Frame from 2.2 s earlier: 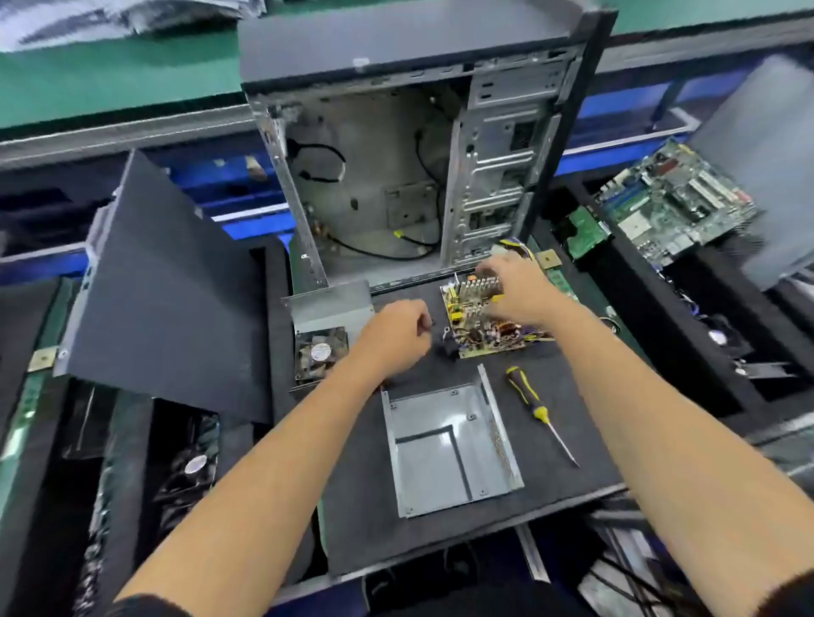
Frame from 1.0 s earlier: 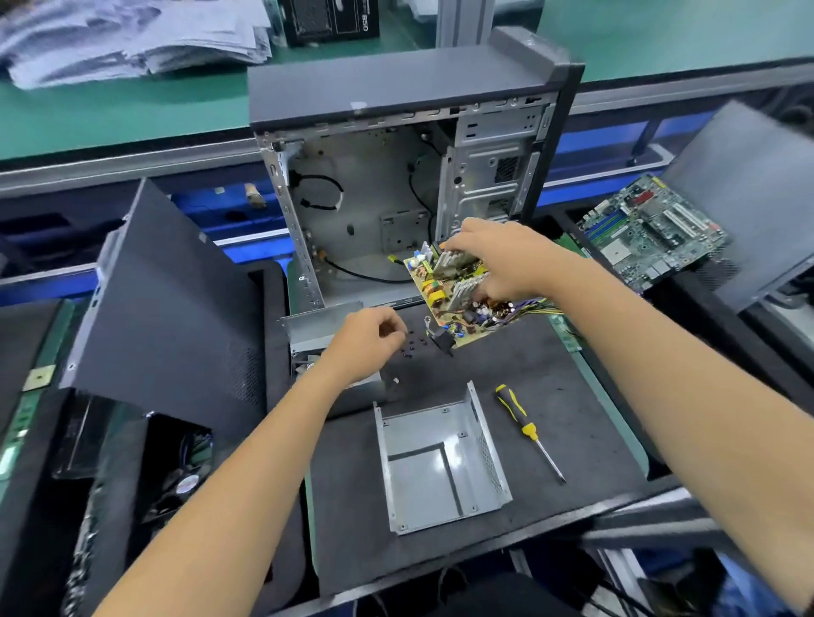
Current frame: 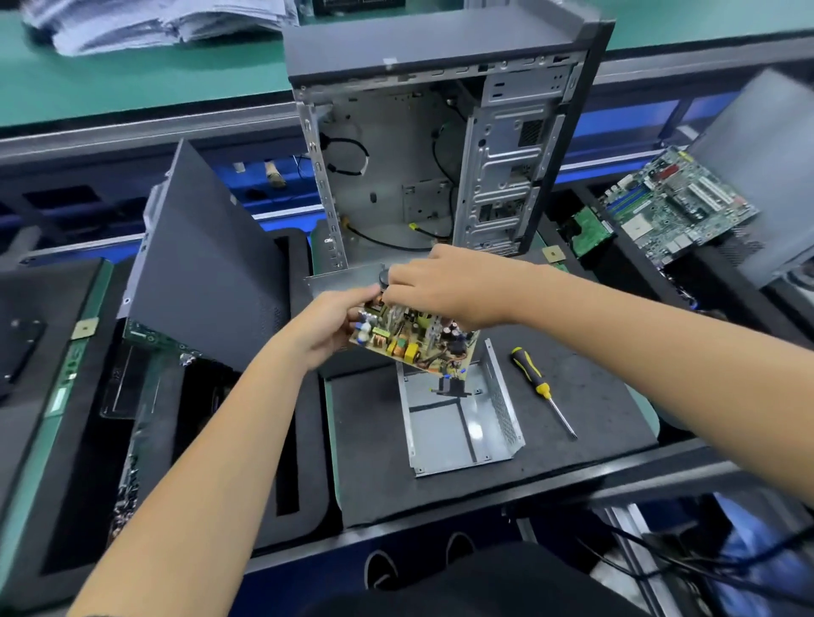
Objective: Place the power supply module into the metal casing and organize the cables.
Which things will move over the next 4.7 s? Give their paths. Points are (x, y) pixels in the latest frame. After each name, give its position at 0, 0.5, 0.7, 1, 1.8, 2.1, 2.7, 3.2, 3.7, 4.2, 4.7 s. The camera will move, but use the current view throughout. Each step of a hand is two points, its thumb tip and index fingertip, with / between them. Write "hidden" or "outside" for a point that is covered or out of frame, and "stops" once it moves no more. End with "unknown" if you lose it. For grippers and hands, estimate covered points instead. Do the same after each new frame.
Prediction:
power supply circuit board with cables: (417, 331) (424, 363) (430, 368) (430, 371) (411, 329) (426, 324) (439, 323) (430, 352) (441, 388) (450, 407) (443, 403)
left hand: (382, 289)/(391, 303) (394, 317)/(393, 329) (391, 344)/(403, 291) (424, 381)/(416, 288) (422, 339)/(392, 275) (436, 333)/(399, 266) (461, 321)/(413, 255) (370, 302)/(373, 309) (381, 345)/(383, 346) (391, 368)/(408, 341) (379, 387)/(406, 355)
right hand: (453, 294)/(394, 291) (452, 324)/(400, 328) (453, 331)/(400, 335) (452, 338)/(405, 337) (443, 262)/(443, 250) (391, 279)/(449, 292) (412, 290)/(452, 283) (410, 324)/(451, 312) (421, 361)/(456, 350) (430, 380)/(460, 368) (424, 384)/(449, 359)

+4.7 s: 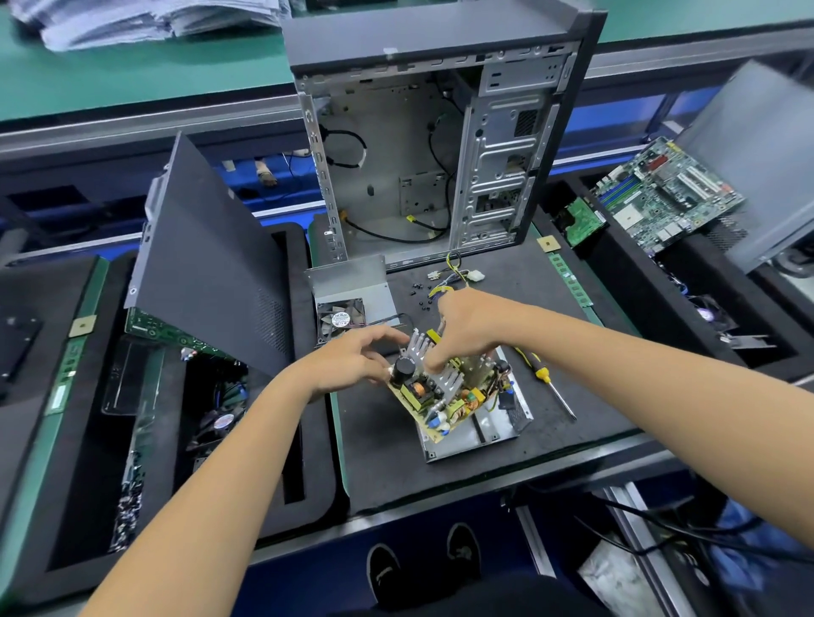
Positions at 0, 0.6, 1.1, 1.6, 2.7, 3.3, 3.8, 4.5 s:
power supply circuit board with cables: (448, 385) (457, 375) (460, 399) stops
left hand: (383, 372)/(409, 341) (393, 347)/(392, 345) (405, 356)/(400, 355) (411, 356)/(400, 343) (342, 340)/(356, 350) (398, 349)/(389, 355) (385, 347)/(390, 339) (398, 353)/(394, 351)
right hand: (428, 367)/(452, 343) (462, 369)/(415, 320) (460, 392)/(431, 346) (463, 402)/(427, 358) (472, 399)/(438, 364) (459, 402)/(427, 363) (463, 401)/(436, 361) (433, 390)/(423, 354)

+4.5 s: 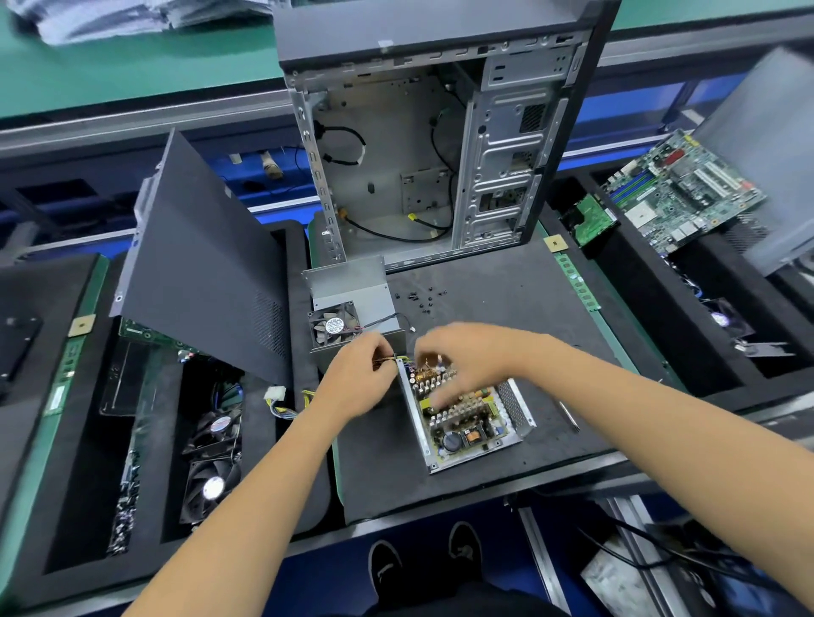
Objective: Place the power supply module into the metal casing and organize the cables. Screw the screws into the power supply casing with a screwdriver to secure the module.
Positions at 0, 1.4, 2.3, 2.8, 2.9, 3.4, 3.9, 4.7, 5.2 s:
power supply circuit board with cables: (458, 413) (436, 407) (432, 410) (425, 411) (426, 410) (422, 408) stops
open grey metal power supply casing: (464, 411) (435, 407) stops
yellow and black screwdriver: (561, 405) (561, 405) (561, 405) (561, 405) (561, 405) (561, 405) (561, 405) (490, 257) (470, 211)
left hand: (394, 361)/(390, 358) (470, 360)/(457, 324) (422, 414)/(423, 372) (421, 423)/(421, 370) (438, 422)/(420, 370) (452, 346)/(431, 323) (454, 343)/(441, 333) (398, 294)/(408, 297) (417, 298)/(420, 298)
right hand: (428, 402)/(420, 363) (474, 324)/(461, 326) (484, 330)/(480, 335) (477, 328)/(478, 340) (473, 324)/(475, 329) (450, 326)/(447, 325) (470, 306)/(468, 316) (460, 267)/(483, 270) (446, 241)/(459, 245)

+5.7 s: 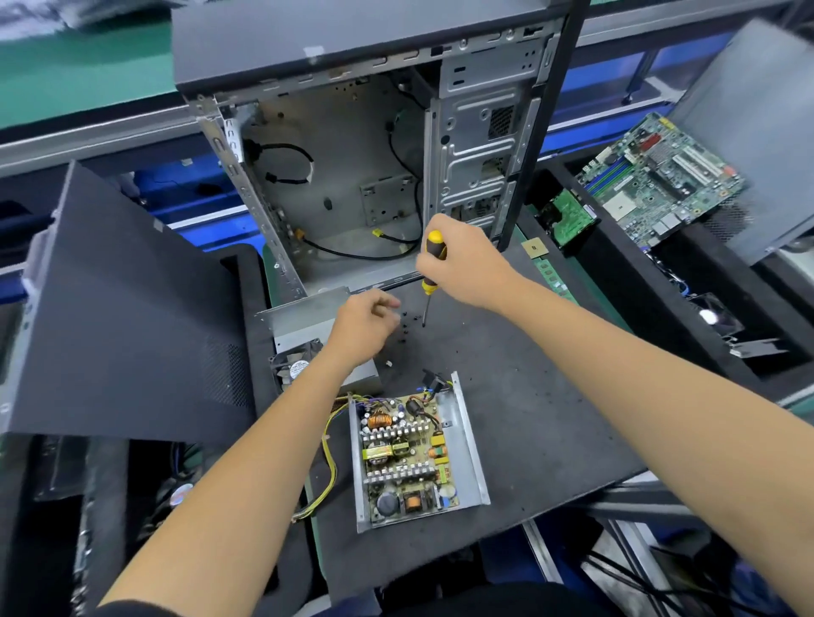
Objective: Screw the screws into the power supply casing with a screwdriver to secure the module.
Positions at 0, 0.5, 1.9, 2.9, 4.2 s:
yellow and black screwdriver: (430, 280) (404, 296) (434, 323) (453, 349) (453, 385)
small black screw: hidden (389, 340) (417, 366) (444, 391) hidden
left hand: (388, 313)/(397, 310) (390, 348)/(389, 342) (420, 367)/(425, 352) (441, 399)/(428, 395) (436, 402)/(443, 390)
right hand: (423, 256)/(430, 254) (406, 250)/(412, 251) (432, 271)/(438, 272) (441, 303)/(451, 301) (440, 385)/(442, 377)

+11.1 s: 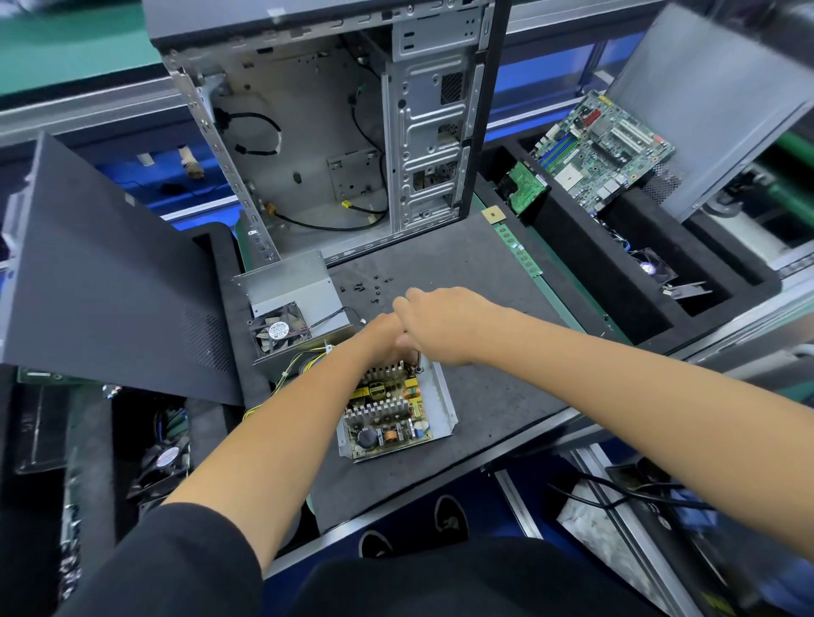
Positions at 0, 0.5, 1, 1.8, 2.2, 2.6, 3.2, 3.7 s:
yellow and black screwdriver: hidden hidden (411, 339) (433, 249) (435, 251) (438, 255) (427, 243) (407, 220)

